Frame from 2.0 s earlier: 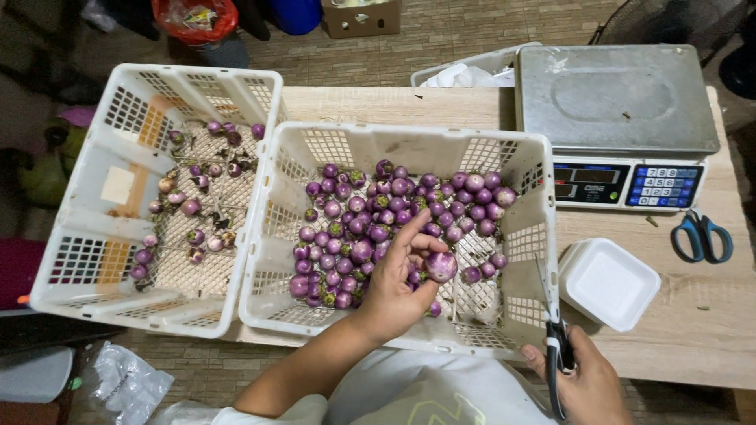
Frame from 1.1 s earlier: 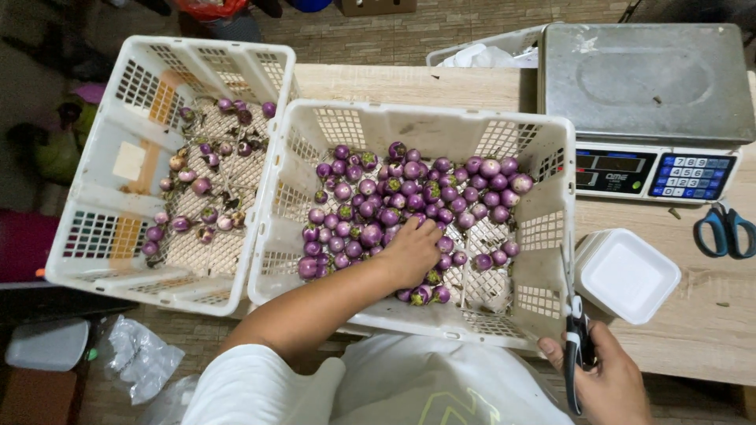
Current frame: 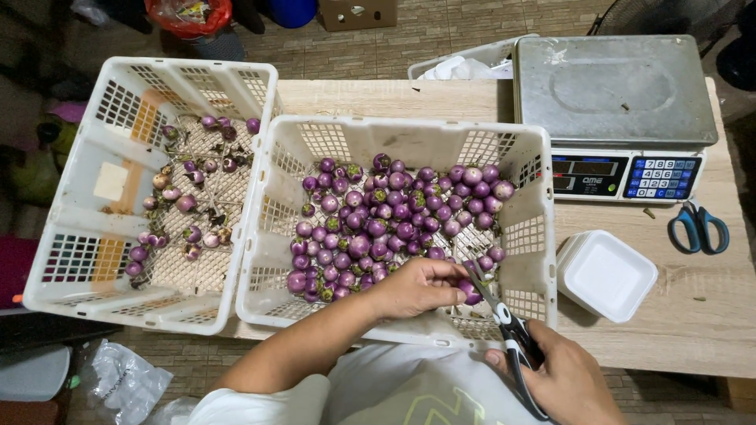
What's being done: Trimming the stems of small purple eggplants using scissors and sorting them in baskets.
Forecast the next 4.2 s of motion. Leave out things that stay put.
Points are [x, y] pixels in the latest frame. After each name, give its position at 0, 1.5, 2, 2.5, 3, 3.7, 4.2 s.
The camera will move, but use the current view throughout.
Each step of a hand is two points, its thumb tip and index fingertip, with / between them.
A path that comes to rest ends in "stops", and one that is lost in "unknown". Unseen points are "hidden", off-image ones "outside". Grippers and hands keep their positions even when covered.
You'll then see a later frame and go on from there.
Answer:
black and white scissors: [506, 319] [547, 318] [536, 317] [505, 304] [508, 299] [578, 311] [545, 301]
small purple eggplant: hidden [449, 259] [463, 245] [468, 273] [450, 261] hidden hidden
left hand: [465, 298]/[475, 284] [448, 274]/[454, 258] [465, 270]/[465, 232] [470, 281]/[476, 253] [450, 277]/[458, 251] [390, 182]/[387, 175] [421, 271]/[406, 288]
right hand: [489, 356]/[516, 351] [525, 345]/[546, 360] [512, 348]/[535, 324] [481, 340]/[515, 325] [505, 325]/[523, 336] [553, 331]/[586, 369] [525, 329]/[539, 342]

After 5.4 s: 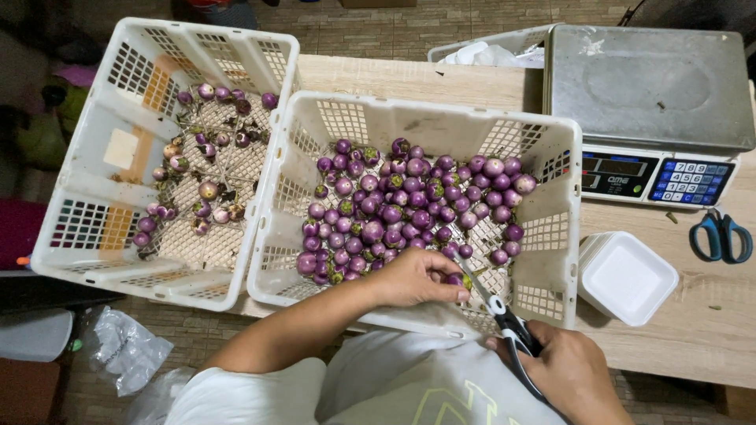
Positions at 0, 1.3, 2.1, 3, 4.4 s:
black and white scissors: [501, 314] [533, 314] [539, 301] [559, 306] [544, 294]
left hand: [462, 298]/[464, 288] [488, 283]/[482, 247] [413, 235]/[449, 216] [477, 228]/[480, 222] [422, 237]/[429, 240]
right hand: [492, 343]/[520, 357] [505, 347]/[543, 339] [528, 329]/[549, 320] [539, 333]/[553, 328] [530, 319]/[552, 335]

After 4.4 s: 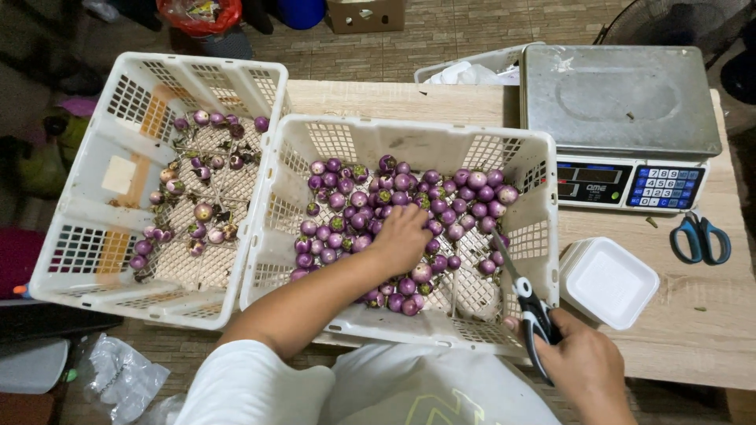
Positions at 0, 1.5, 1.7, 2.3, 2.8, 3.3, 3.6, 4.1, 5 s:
black and white scissors: [527, 297] [492, 314] [501, 310] [540, 315] [521, 309] [492, 306] [493, 313] [507, 324] [514, 316]
small purple eggplant: hidden hidden hidden hidden hidden [436, 260] [444, 283] hidden hidden
left hand: [410, 248]/[417, 250] [466, 310]/[468, 290] [417, 305]/[447, 272] [357, 212]/[385, 200] [388, 284]/[416, 268] [439, 271]/[444, 249] [459, 298]/[458, 284] [456, 321]/[457, 285] [414, 226]/[423, 227]
right hand: [515, 322]/[538, 337] [481, 342]/[514, 362] [489, 339]/[519, 358] [523, 336]/[539, 349] [508, 335]/[528, 347] [468, 341]/[516, 331] [476, 343]/[513, 347] [497, 347]/[521, 364] [502, 341]/[519, 343]

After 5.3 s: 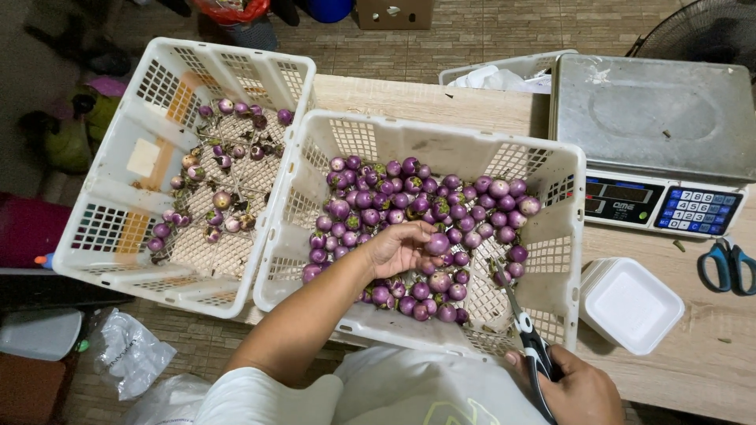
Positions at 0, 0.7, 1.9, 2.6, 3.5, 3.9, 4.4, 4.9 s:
purple and white round eggplant: [437, 243] [454, 254] [463, 276] [465, 276] [465, 273] [462, 275] [462, 280] [468, 280]
left hand: [429, 240]/[436, 235] [449, 260]/[459, 235] [462, 289]/[459, 260] [465, 295]/[470, 262] [469, 297]/[463, 260] [469, 299]/[462, 261] [471, 300]/[455, 269] [463, 282]/[474, 255]
right hand: [511, 353]/[527, 356] [498, 359]/[539, 362] [500, 363]/[533, 369] [499, 367]/[534, 373] [491, 368]/[531, 361] [498, 368]/[526, 369] [496, 370]/[537, 377] [505, 368]/[535, 373]

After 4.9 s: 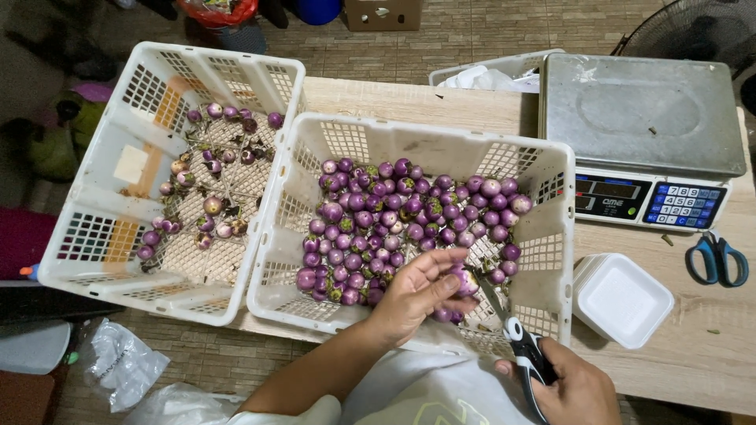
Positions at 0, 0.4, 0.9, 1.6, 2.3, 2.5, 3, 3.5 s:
black and white scissors: [516, 335] [512, 335] [517, 333] [505, 330] [503, 329] [531, 320] [586, 336] [562, 323]
left hand: [458, 282]/[468, 255] [468, 303]/[459, 262] [466, 299]/[452, 261] [465, 312]/[456, 277] [461, 303]/[463, 269] [452, 300]/[454, 266] [335, 230]/[355, 200] [400, 248]/[423, 232]
right hand: [502, 367]/[531, 371] [492, 367]/[535, 372] [497, 366]/[536, 375] [492, 363]/[514, 354] [493, 367]/[494, 376] [515, 351]/[532, 350] [586, 371]/[625, 373] [541, 353]/[569, 359]

